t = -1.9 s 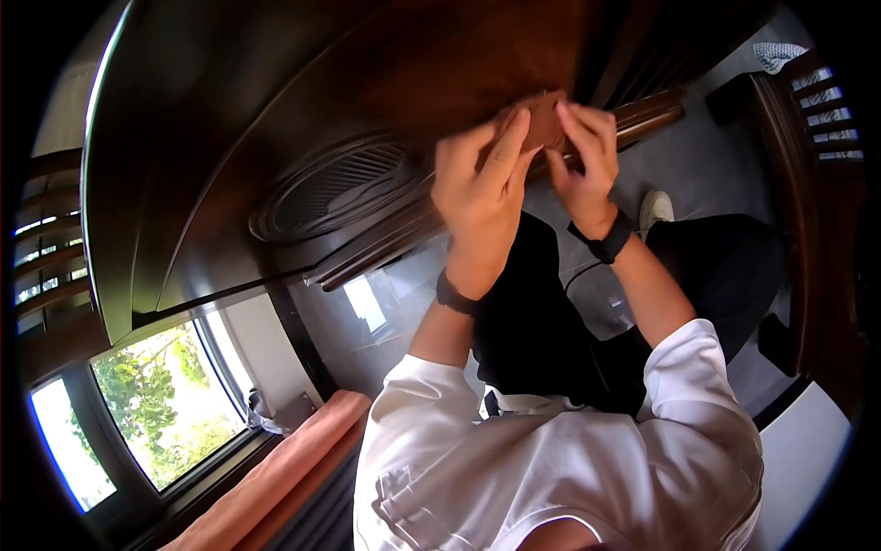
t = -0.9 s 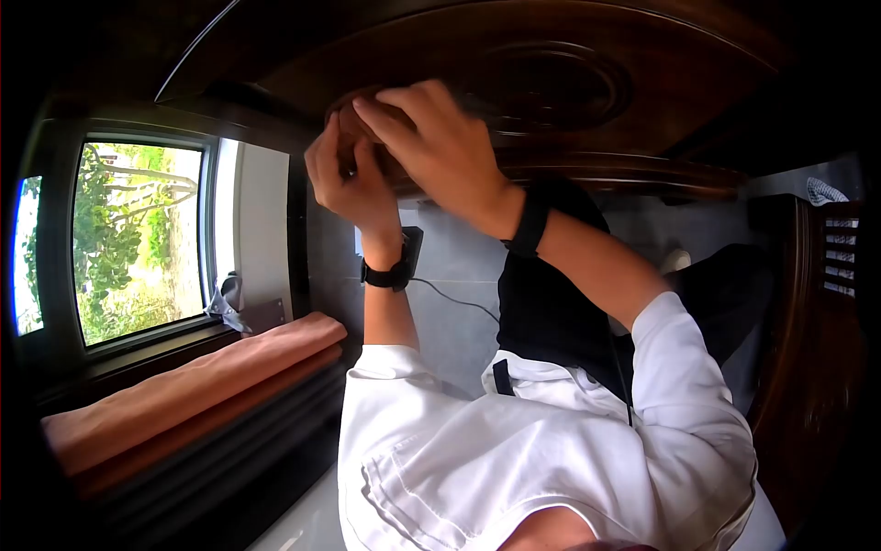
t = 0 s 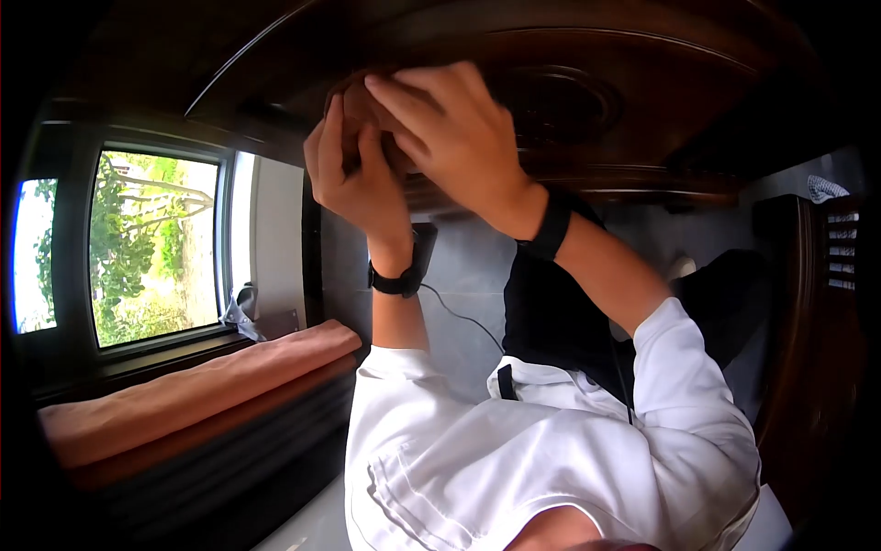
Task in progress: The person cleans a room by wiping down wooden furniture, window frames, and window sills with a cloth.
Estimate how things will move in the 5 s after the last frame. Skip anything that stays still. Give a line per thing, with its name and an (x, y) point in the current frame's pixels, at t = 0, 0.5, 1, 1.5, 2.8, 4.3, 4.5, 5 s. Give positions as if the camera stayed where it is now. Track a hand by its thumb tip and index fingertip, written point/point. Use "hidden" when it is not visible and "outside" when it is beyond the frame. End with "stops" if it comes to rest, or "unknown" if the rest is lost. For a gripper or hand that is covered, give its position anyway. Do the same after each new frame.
brown cloth: (365, 110) (610, 129) (790, 250) (836, 396) hidden hidden hidden hidden
left hand: (361, 124)/(338, 97) (598, 134)/(608, 110) (778, 242)/(798, 234) unknown
right hand: (405, 123)/(374, 82) (607, 148)/(624, 118) (778, 262)/(800, 253) (830, 392)/(838, 403) unknown

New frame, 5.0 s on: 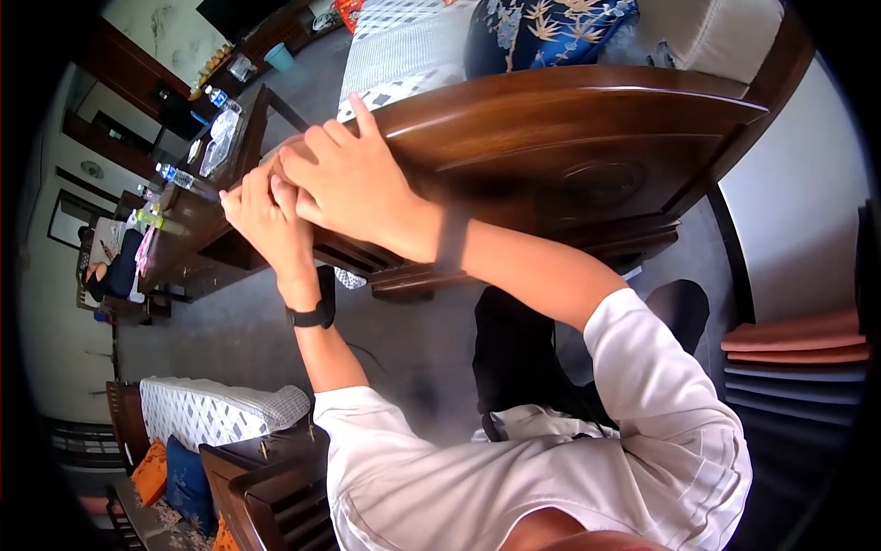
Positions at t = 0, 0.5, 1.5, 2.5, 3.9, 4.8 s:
brown cloth: (282, 160) (584, 88) (648, 92) (704, 152) (557, 216) (502, 230)
left hand: (280, 176)/(281, 154) (571, 87)/(555, 83) (641, 95)/(628, 70) (688, 162)/(710, 142) (545, 222)/(553, 209) (492, 238)/(491, 222)
right hand: (292, 187)/(297, 159) (574, 103)/(582, 65) (643, 110)/(654, 73) (691, 165)/(711, 141) (559, 221)/(563, 205) (509, 233)/(505, 222)

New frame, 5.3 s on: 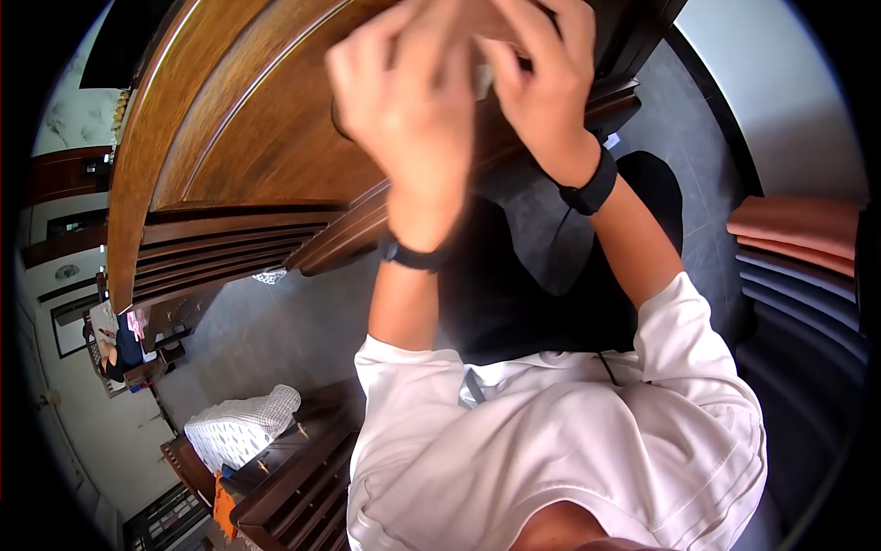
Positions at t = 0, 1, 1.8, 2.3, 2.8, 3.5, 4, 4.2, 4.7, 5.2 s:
brown cloth: (482, 19) (648, 26) (544, 118) (537, 122) (424, 176) (471, 156) (535, 138) (558, 76) hidden hidden
left hand: (445, 31)/outside (629, 32)/(652, 8) (531, 135)/(531, 107) (524, 135)/(522, 121) (413, 183)/(413, 167) (461, 161)/(459, 142) (525, 141)/(522, 113) (550, 85)/(539, 53) unknown
right hand: (489, 24)/outside (634, 38)/(650, 8) (544, 132)/(543, 99) (539, 134)/(533, 110) (437, 187)/(432, 172) (480, 166)/(475, 138) (551, 137)/(537, 109) (576, 88)/(559, 38) unknown

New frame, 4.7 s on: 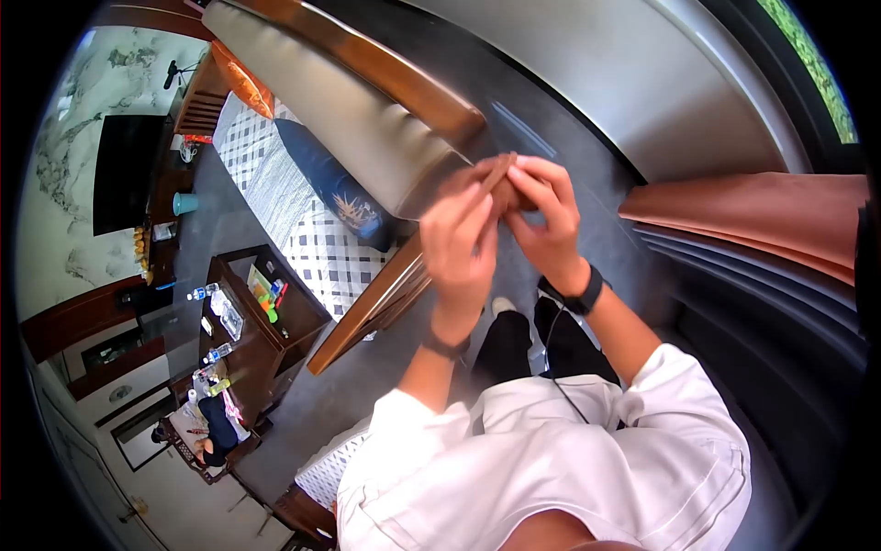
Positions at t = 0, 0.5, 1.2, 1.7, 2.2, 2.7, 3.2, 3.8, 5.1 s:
brown cloth: (501, 186) (496, 182) (443, 134) (414, 94) (328, 29) (287, 19) (365, 54) (448, 127) (757, 74)
left hand: (485, 216)/(488, 196) (481, 194)/(489, 179) (446, 144)/(415, 104) (405, 86)/(377, 65) (322, 29)/(296, 20) (273, 10)/(261, 13) (353, 57)/(330, 52) (454, 142)/(421, 104) (747, 67)/(756, 59)
right hand: (510, 203)/(509, 171) (496, 195)/(498, 172) (464, 159)/(447, 98) (423, 89)/(392, 57) (333, 27)/(303, 11) (285, 10)/outside (370, 47)/(338, 30) (475, 135)/(436, 88) (754, 87)/(762, 66)

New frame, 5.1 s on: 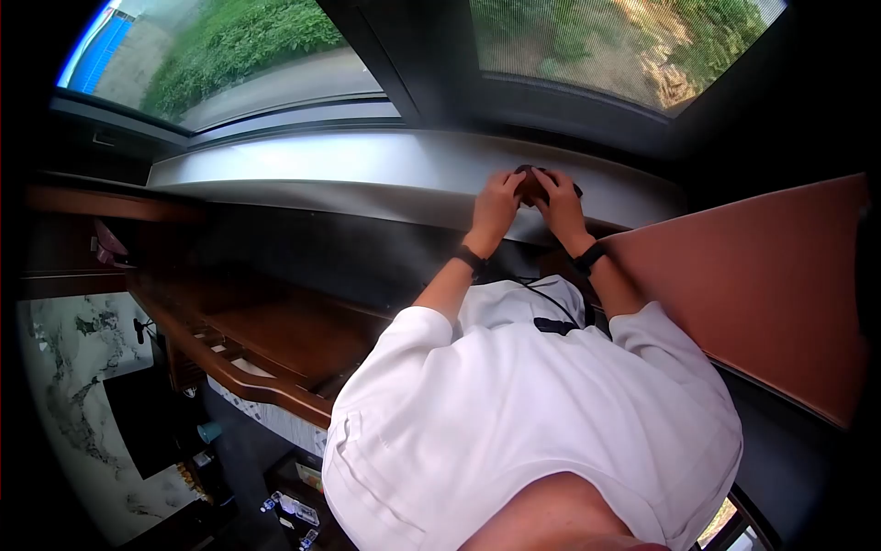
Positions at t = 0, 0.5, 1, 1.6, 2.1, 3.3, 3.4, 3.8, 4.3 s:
brown cloth: (531, 186) (448, 162) (514, 194) (490, 167) (510, 180) (655, 208) (652, 220) (602, 219) (618, 229)
left hand: (518, 190)/(523, 173) (439, 169)/(440, 154) (499, 195)/(509, 182) (482, 161)/(486, 156) (496, 184)/(502, 172) (650, 198)/(652, 196) (651, 213)/(651, 207) (590, 225)/(595, 212) (608, 229)/(611, 219)
right hand: (537, 198)/(533, 169) (457, 173)/(452, 150) (518, 205)/(520, 180) (501, 167)/(501, 149) (520, 193)/(518, 166) (662, 214)/(668, 194) (659, 229)/(665, 205) (608, 235)/(610, 207) (622, 242)/(625, 215)

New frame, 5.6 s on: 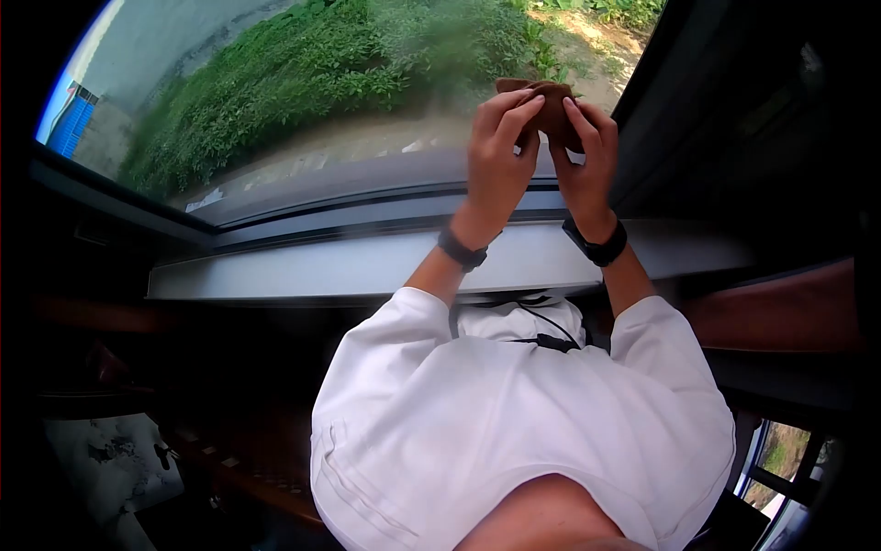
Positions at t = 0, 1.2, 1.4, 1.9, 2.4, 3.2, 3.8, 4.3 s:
brown cloth: (548, 112) (580, 121) (544, 146) (541, 70) (545, 148) (487, 195) (526, 202) (557, 206)
left hand: (533, 128)/(539, 101) (565, 126)/(577, 106) (529, 153)/(537, 133) (519, 76)/(526, 48) (527, 155)/(536, 135) (478, 198)/(477, 183) (516, 208)/(519, 191) (547, 211)/(551, 195)
right hand: (554, 130)/(564, 98) (572, 134)/(589, 107) (543, 157)/(551, 131) (539, 87)/(549, 47) (540, 159)/(549, 135) (498, 205)/(493, 179) (535, 218)/(533, 188) (563, 224)/(565, 193)

